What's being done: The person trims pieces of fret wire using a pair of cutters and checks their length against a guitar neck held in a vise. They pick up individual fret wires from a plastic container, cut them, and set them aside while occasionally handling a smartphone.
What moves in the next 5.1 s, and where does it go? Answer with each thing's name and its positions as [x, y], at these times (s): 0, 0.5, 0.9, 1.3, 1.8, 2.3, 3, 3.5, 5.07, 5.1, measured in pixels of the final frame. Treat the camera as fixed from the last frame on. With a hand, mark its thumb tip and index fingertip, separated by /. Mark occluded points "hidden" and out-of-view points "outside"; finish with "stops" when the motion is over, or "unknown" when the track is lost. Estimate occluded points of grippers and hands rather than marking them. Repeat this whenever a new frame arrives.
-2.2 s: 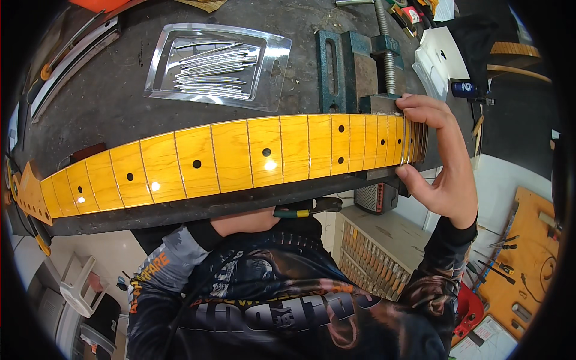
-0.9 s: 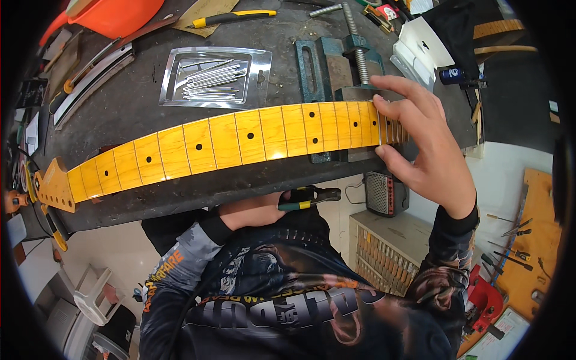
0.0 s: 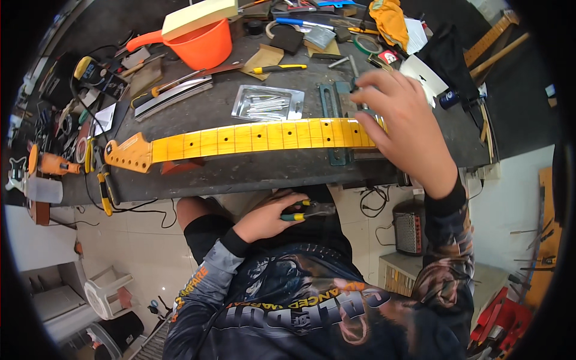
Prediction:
green and yellow handled cutters: [308, 211] [242, 222] [229, 221] [213, 209] [234, 212] [247, 216] [249, 220] [244, 217] [238, 220] [244, 220]
silver fret wire: hidden hidden [234, 67] [247, 111] [272, 191] [263, 192] [263, 192] [263, 189] [269, 192] [269, 192]
left hand: [303, 221]/[307, 196] [255, 239]/[255, 216] [244, 233]/[246, 210] [231, 227]/[232, 202] [242, 225]/[237, 202] [245, 237]/[238, 201] [249, 232]/[241, 211] [245, 227]/[235, 202] [249, 229]/[240, 214] [254, 231]/[242, 212]
right hand: [367, 114]/[365, 102] [261, 98]/[262, 91] [248, 82]/[252, 79] [271, 167]/[266, 160] [275, 196]/[277, 189] [268, 197]/[266, 191] [268, 200]/[267, 193] [269, 195]/[267, 191] [273, 199]/[268, 195] [274, 199]/[268, 196]

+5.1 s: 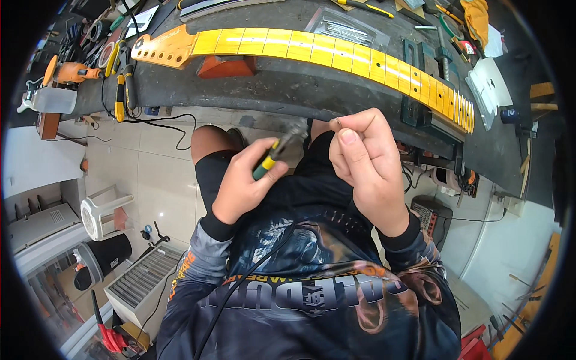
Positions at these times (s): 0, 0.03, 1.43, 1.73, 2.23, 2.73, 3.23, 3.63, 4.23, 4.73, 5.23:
green and yellow handled cutters: [278, 150] [285, 153] [302, 196] stops
black and yellow end nippers: [124, 88] [124, 88] [124, 74] [103, 118] [227, 155] [239, 158] [239, 159] [244, 163] [255, 166] [131, 119] [125, 85]
silver fret wire: [338, 123] [339, 123] [350, 117] [338, 130] [299, 151] [296, 155] [297, 155] [293, 153] hidden hidden hidden
left hand: [285, 165]/[278, 145] [290, 170]/[282, 145] [132, 77]/[119, 87] [104, 126]/[117, 98] [208, 171]/[212, 131] [216, 162]/[222, 120] [209, 166]/[217, 123] [221, 166]/[222, 136] [249, 175]/[240, 170] [147, 119]/[139, 116] [298, 174]/[301, 151]
right hand: [342, 133]/[334, 128] [343, 133]/[335, 128] [360, 123]/[365, 121] [347, 137]/[353, 134] [310, 157]/[314, 151] [307, 161]/[310, 156] [310, 161]/[309, 153] [303, 157]/[309, 153] [290, 153]/[294, 152] [326, 168]/[328, 165] [371, 160]/[370, 159]

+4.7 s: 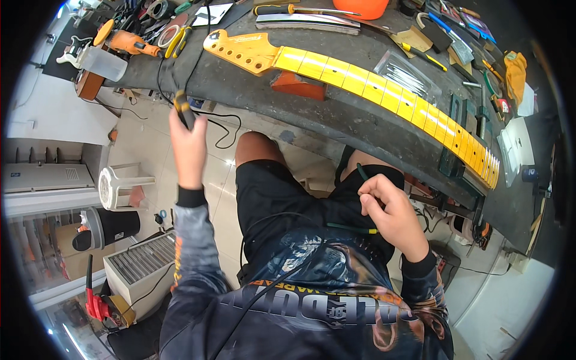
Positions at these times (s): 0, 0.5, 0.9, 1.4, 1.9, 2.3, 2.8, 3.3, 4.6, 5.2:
green and yellow handled cutters: [360, 216] [360, 216] [372, 221] [373, 215] [358, 186] [338, 177] [349, 183] [348, 183] [344, 183] [332, 179]
black and yellow end nippers: [183, 108] [187, 74] stops
silver fret wire: hidden hidden [410, 212] [406, 217] [413, 203] [419, 192] [390, 170] [387, 169] [381, 169] [379, 166]
left hand: [198, 113]/[190, 107] [338, 199]/[345, 178] [347, 236]/[377, 194] [359, 233]/[374, 188] [345, 200]/[364, 181] [330, 184]/[344, 164] [326, 201]/[351, 157] [328, 204]/[349, 160] [336, 202]/[343, 157] [335, 190]/[328, 183]
right hand: [364, 198]/[365, 195] [406, 198]/[404, 197] [418, 199]/[416, 199] [415, 206]/[414, 203] [412, 211]/[410, 207] [422, 200]/[422, 193] [391, 179]/[392, 170] [386, 177]/[391, 172] [382, 175]/[383, 172] [380, 174]/[381, 172]

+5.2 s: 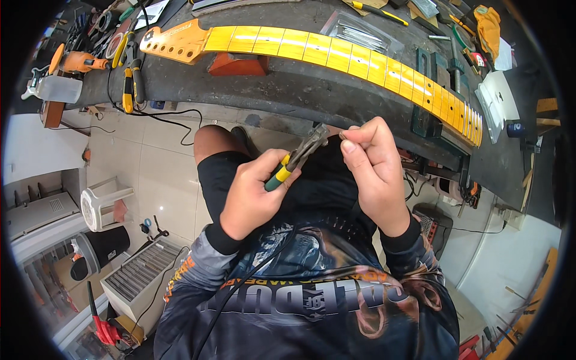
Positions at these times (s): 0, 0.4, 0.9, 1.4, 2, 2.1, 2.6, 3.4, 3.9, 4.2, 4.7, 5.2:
green and yellow handled cutters: [295, 157] [308, 160] [307, 161] [295, 156] [310, 159] [310, 159] [307, 163] [301, 127] [359, 91] [395, 101] [403, 181] [380, 196]
silver fret wire: [342, 136] [344, 137] [341, 139] [345, 134] [345, 138] [345, 138] [342, 140] [345, 161] [400, 163] [422, 173] [471, 130] [460, 123]
left hand: [298, 169]/[291, 163] [302, 180]/[303, 138] [303, 180]/[302, 134] [297, 168]/[291, 163] [306, 179]/[305, 134] [306, 179]/[304, 134] [302, 177]/[300, 158] [335, 163]/[327, 141] [402, 164]/[385, 125] [427, 178]/[415, 138] [396, 197]/[407, 174] [364, 197]/[371, 187]
right hand: [344, 145]/[346, 143] [348, 145]/[347, 141] [344, 143]/[344, 142] [348, 143]/[348, 141] [349, 144]/[347, 142] [347, 146]/[346, 142] [344, 144]/[344, 141] [353, 150]/[347, 147] [382, 199]/[416, 137] [400, 204]/[434, 149] [468, 155]/[480, 109] [462, 146]/[466, 103]

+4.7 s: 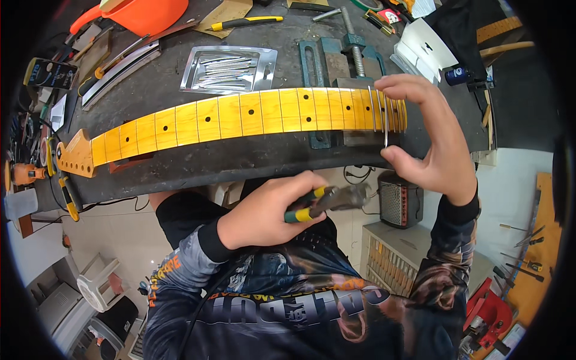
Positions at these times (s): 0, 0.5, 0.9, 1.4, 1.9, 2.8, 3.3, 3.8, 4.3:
green and yellow handled cutters: [324, 201] [321, 206] [323, 200] [323, 200] [322, 199] [310, 205] [186, 187] [180, 221] [173, 210]
silver fret wire: [386, 121] [373, 113] [372, 114] [373, 114] [374, 115] [383, 115] [261, 219] [226, 219] [236, 221]
left hand: [322, 218]/[326, 191] [304, 212]/[308, 199] [308, 211]/[308, 195] [310, 212]/[314, 190] [309, 211]/[314, 190] [299, 214]/[309, 195] [257, 238]/[238, 189] [235, 237]/[204, 200] [239, 238]/[216, 199]
right hand: [391, 151]/[392, 91] [383, 138]/[374, 88] [385, 140]/[373, 92] [384, 140]/[374, 91] [386, 141]/[374, 92] [387, 144]/[379, 87] [272, 237]/[249, 198] [233, 227]/[232, 219] [237, 227]/[231, 226]

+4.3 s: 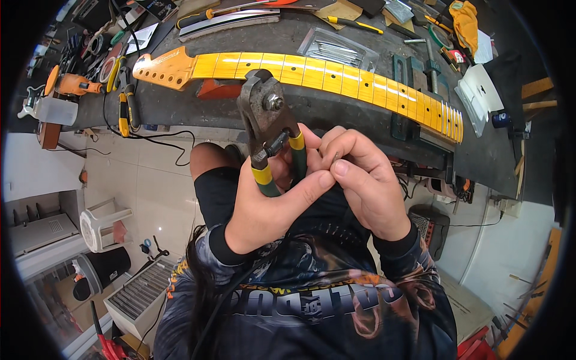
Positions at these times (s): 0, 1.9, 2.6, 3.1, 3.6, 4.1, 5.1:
green and yellow handled cutters: [273, 137] [305, 160] [278, 144] [270, 146] [244, 149] [241, 146] [313, 167]
silver fret wire: [333, 162] [347, 132] [342, 142] [339, 152] [330, 169] [314, 176] [354, 139]
left hand: [329, 180]/[318, 140] [307, 177]/[299, 163] [299, 166]/[294, 166] [317, 178]/[306, 156] [305, 175]/[285, 151] [305, 175]/[286, 150] [290, 192]/[308, 136]
right hand: [335, 166]/[328, 164] [349, 145]/[349, 136] [350, 147]/[336, 147] [349, 142]/[338, 142] [331, 171]/[336, 167] [323, 180]/[324, 176] [355, 148]/[354, 135]

